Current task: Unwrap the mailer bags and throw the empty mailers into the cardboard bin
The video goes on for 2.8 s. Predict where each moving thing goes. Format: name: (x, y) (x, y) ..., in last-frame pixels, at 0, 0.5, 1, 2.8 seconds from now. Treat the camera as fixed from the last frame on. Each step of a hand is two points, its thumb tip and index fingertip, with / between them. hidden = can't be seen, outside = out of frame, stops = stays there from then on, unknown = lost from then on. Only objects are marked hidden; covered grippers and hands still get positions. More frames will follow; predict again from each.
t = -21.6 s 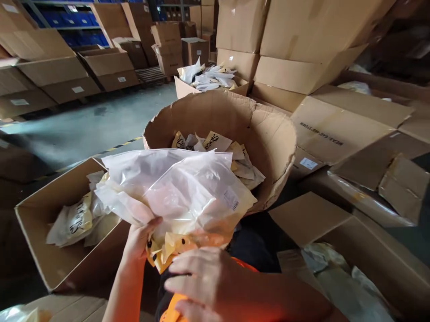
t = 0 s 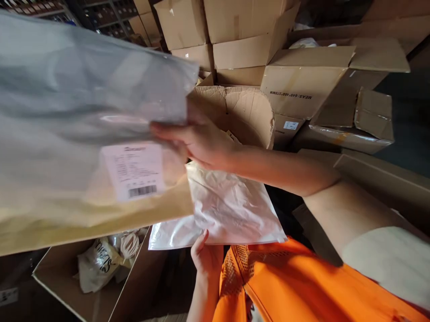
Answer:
white and yellow mailer with barcode label: (87, 139) outside outside outside
stack of white and yellow mailers: (225, 210) (211, 216) (207, 195) (94, 261)
left hand: (207, 228)/(208, 218) (205, 228)/(205, 220) (199, 236)/(202, 232) (6, 267)/(55, 258)
right hand: (151, 130)/(157, 109) outside/(54, 180) unknown

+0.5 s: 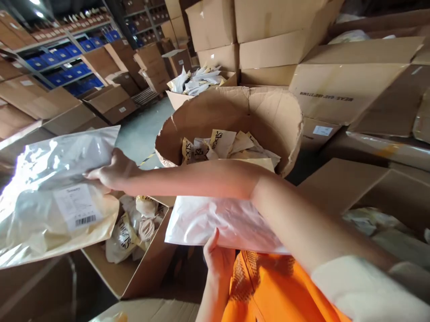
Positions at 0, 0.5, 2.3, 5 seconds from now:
white and yellow mailer with barcode label: (55, 195) outside outside hidden
stack of white and yellow mailers: (225, 215) (224, 193) (123, 234) hidden
left hand: (218, 225)/(220, 217) (212, 230)/(215, 228) (67, 224)/(96, 225) unknown

